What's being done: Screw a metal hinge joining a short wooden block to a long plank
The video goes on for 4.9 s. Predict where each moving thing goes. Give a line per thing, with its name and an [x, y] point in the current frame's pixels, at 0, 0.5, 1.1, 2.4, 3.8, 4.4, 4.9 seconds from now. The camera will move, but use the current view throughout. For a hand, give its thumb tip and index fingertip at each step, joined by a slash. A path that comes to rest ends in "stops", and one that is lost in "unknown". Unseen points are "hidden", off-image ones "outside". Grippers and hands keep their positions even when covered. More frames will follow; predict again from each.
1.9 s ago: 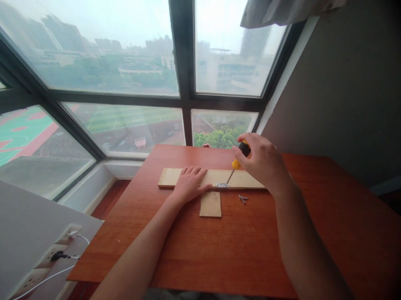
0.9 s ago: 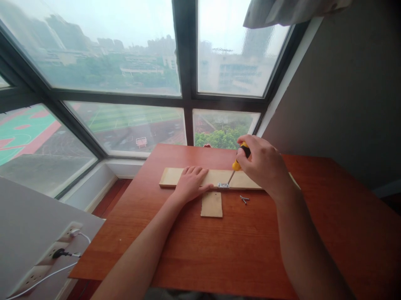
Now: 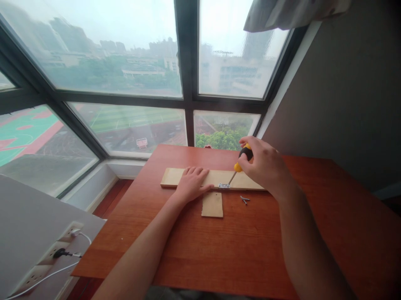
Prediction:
right hand: [244, 155]/[239, 144] [242, 153]/[239, 140] [241, 155]/[236, 143] [243, 155]/[237, 141] [236, 152]/[237, 145] stops

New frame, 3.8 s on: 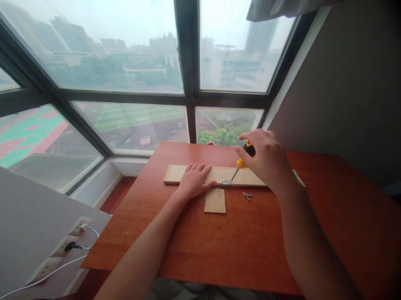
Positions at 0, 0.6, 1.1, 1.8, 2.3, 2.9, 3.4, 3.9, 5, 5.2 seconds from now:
right hand: [238, 148]/[239, 141] [240, 147]/[237, 139] [238, 148]/[235, 144] [246, 148]/[240, 135] [244, 151]/[238, 135] [241, 144]/[246, 133] [245, 150]/[243, 134] [240, 152]/[241, 138] [242, 149]/[241, 138] [247, 159]/[238, 138]

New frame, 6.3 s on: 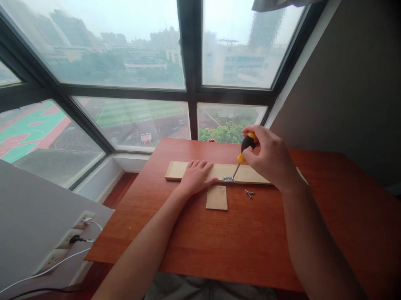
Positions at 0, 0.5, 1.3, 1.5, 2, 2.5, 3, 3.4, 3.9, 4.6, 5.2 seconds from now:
yellow and black screwdriver: [243, 155] [265, 154] [266, 184] [266, 183] [268, 182] [282, 196] [269, 187] [256, 182] [257, 180] stops
small metal hinge: [229, 178] [229, 178] [229, 178] [229, 178] [229, 178] [229, 178] [229, 178] [227, 179] [225, 179] [224, 176] [222, 173]
silver screw: hidden [232, 178] [232, 177] [232, 177] [235, 173] [244, 188] [233, 195] stops
left hand: [218, 179]/[214, 165] [218, 179]/[214, 166] [218, 179]/[214, 165] [218, 179]/[214, 165] [218, 179]/[214, 165] [218, 179]/[214, 166] [218, 179]/[214, 165] [218, 179]/[214, 165] [218, 179]/[214, 166] [224, 179]/[222, 175] [221, 174]/[219, 173]
right hand: [250, 148]/[242, 134] [273, 145]/[264, 120] [232, 175]/[238, 180] [232, 174]/[237, 177] [240, 175]/[240, 178] [250, 189]/[249, 192] [235, 178]/[237, 181] [223, 177]/[227, 180] [230, 175]/[231, 178] [224, 171]/[224, 174] [226, 169]/[226, 171]

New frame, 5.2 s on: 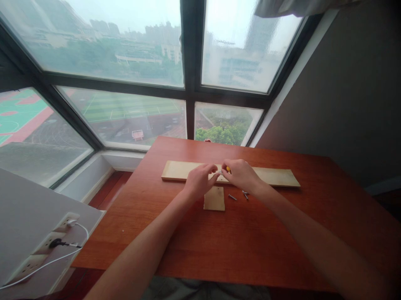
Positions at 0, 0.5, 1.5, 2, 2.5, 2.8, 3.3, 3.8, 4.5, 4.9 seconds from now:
yellow and black screwdriver: [252, 179] [251, 179] [251, 176] [258, 182] [256, 182] [257, 183] [257, 184] [255, 185] [256, 185] [261, 185]
small metal hinge: [219, 173] [220, 175] [224, 181] stops
left hand: [218, 174]/[217, 174] [217, 174]/[218, 177] [223, 177]/[221, 182] stops
right hand: [223, 170]/[224, 172] [221, 170]/[220, 172] [224, 175]/[226, 178] [228, 176]/[226, 177] [225, 175]/[224, 177] [227, 176]/[226, 178] [230, 176]/[226, 178] [228, 178]/[226, 181] [231, 177]/[225, 179] [233, 176]/[230, 178]

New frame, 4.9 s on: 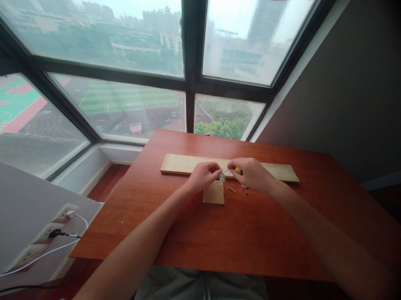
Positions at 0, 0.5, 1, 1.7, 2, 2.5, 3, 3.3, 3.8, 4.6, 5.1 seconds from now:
yellow and black screwdriver: [261, 179] [273, 194] [279, 197] [282, 195] [283, 196] [283, 201] [278, 179] [266, 166] [268, 176] [260, 176] [259, 176]
long wooden plank: [229, 168] [229, 168] [229, 168] [229, 168] [229, 168] [229, 168] [229, 168] [229, 168] [230, 168] [206, 159] [173, 156]
small metal hinge: [222, 177] [222, 177] [221, 178] [221, 178] [223, 182] [226, 187] stops
silver screw: [227, 171] [240, 188] [244, 186] stops
left hand: [222, 171]/[222, 175] [222, 172]/[221, 175] [221, 172]/[221, 175] [223, 174]/[223, 178] [223, 178]/[224, 181] [221, 181]/[225, 180] [223, 182]/[226, 185] [221, 176]/[224, 178] [218, 172]/[214, 159] [195, 165]/[191, 152] [166, 161]/[162, 149]
right hand: [232, 170]/[229, 172] [248, 187]/[245, 190] [252, 189]/[248, 191] [254, 185]/[249, 186] [252, 185]/[248, 186] [261, 181]/[249, 165] [279, 154]/[275, 146] [285, 164]/[276, 163] [265, 176]/[262, 177] [257, 180]/[255, 181] [256, 180]/[255, 181]

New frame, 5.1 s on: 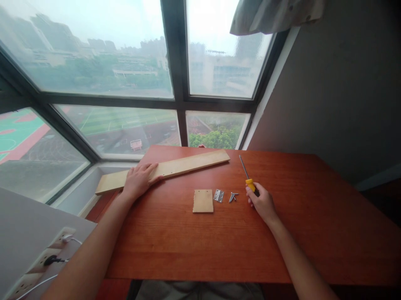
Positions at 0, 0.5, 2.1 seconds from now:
short wooden block: [203, 201] [203, 201] [140, 197]
left hand: [161, 175]/[157, 165] [189, 186]/[189, 174] [175, 189]/[180, 187]

